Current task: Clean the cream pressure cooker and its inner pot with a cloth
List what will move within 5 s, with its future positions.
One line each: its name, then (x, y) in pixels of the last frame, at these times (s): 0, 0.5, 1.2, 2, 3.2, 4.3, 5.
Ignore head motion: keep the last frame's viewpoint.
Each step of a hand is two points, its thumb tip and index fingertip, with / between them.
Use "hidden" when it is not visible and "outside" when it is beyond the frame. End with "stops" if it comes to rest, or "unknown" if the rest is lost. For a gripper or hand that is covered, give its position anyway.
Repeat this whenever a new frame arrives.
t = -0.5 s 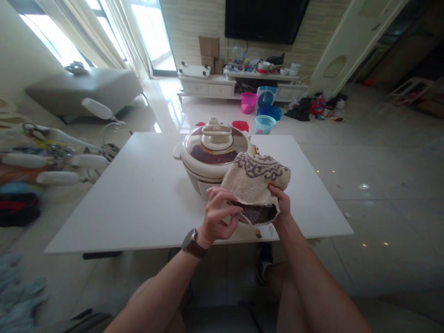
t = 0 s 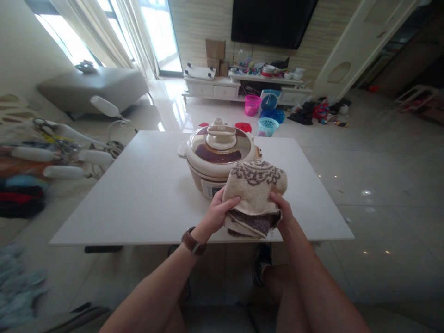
beige patterned cloth: (255, 197) (279, 176) (252, 178) (249, 186) (247, 188) stops
left hand: (241, 198)/(242, 187) (206, 180)/(205, 175) (210, 176)/(206, 159) stops
right hand: (266, 193)/(259, 189) (286, 176)/(283, 169) (241, 185)/(243, 182) (239, 189)/(241, 187) (239, 191)/(240, 189) stops

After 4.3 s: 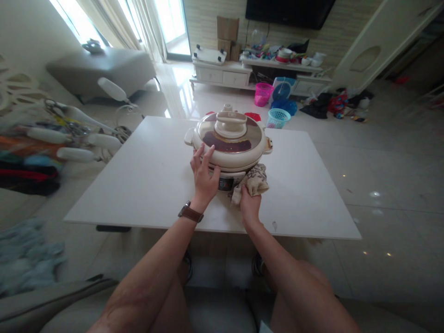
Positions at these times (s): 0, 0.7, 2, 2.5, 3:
beige patterned cloth: (253, 182) (252, 182) (251, 187) (245, 190) hidden

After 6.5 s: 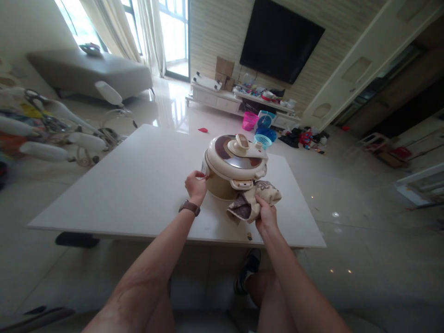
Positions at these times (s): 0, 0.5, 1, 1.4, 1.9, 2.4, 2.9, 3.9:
beige patterned cloth: (255, 201) (256, 214) (216, 183) (176, 153) (219, 159) (218, 157) stops
left hand: (206, 176)/(204, 176) (228, 190)/(233, 200) (199, 175)/(201, 171) (189, 164)/(179, 159) (228, 175)/(226, 158) unknown
right hand: (255, 195)/(259, 193) (267, 214)/(265, 207) (260, 189)/(262, 184) (258, 177)/(256, 180) (256, 171)/(251, 179) (251, 173)/(250, 179) (258, 172)/(253, 178) (253, 174)/(251, 182)

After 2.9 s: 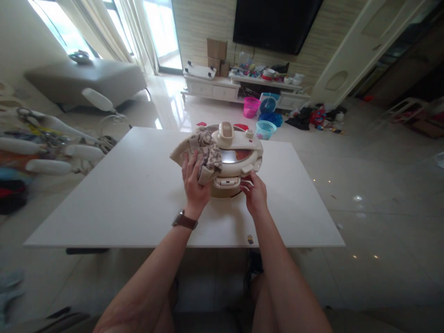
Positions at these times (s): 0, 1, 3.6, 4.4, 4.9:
beige patterned cloth: (198, 154) (196, 155) (196, 192) (208, 200) (210, 199)
left hand: (214, 175)/(206, 155) (210, 175)/(201, 157) (200, 184)/(200, 183) (213, 197)/(213, 194) (213, 196)/(212, 192)
right hand: (251, 169)/(246, 176) (246, 171)/(244, 180) (239, 183)/(236, 190) (240, 183)/(237, 189) (254, 179)/(247, 187)

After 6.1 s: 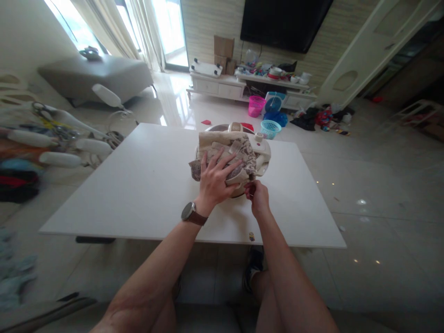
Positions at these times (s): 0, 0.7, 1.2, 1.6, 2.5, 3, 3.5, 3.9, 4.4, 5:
beige patterned cloth: (225, 158) (199, 143) (215, 156) (217, 164) (198, 180) (200, 184) (173, 164) (235, 199) (287, 176) (231, 159)
left hand: (238, 182)/(241, 164) (206, 158)/(203, 146) (225, 175)/(223, 160) (228, 185)/(229, 170) (206, 182)/(204, 179) (203, 182)/(203, 180) (153, 162)/(174, 156) (222, 186)/(229, 188) (221, 182)/(223, 196) (222, 179)/(222, 188)
right hand: (252, 178)/(247, 187) (252, 179)/(247, 185) (250, 179)/(247, 186) (249, 179)/(246, 185) (251, 179)/(246, 185) (255, 178)/(249, 185) (261, 177)/(254, 186) (250, 203)/(244, 199) (295, 183)/(290, 173) (228, 178)/(219, 161)

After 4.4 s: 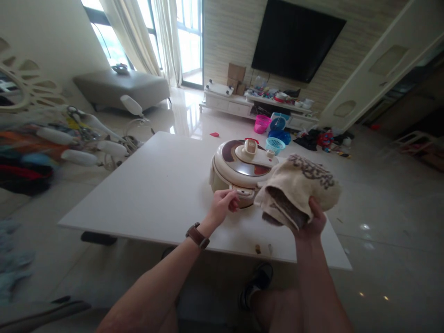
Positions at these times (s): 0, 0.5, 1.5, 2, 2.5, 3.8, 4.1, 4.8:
beige patterned cloth: (297, 190) (247, 170) (275, 180) (272, 190) (273, 187) (266, 199) (255, 205) (255, 208)
left hand: (238, 190)/(238, 203) (236, 188)/(235, 196) (237, 187)/(235, 195) (236, 187)/(234, 194) (235, 186)/(233, 194) (234, 187)/(234, 196) (233, 188)/(233, 196) (235, 187)/(228, 201)
right hand: (305, 196)/(299, 187) (243, 187)/(235, 171) (269, 191)/(275, 184) (264, 198)/(267, 192) (263, 197)/(266, 191) (258, 210)/(263, 199) (243, 211)/(246, 205) (255, 205)/(257, 200)

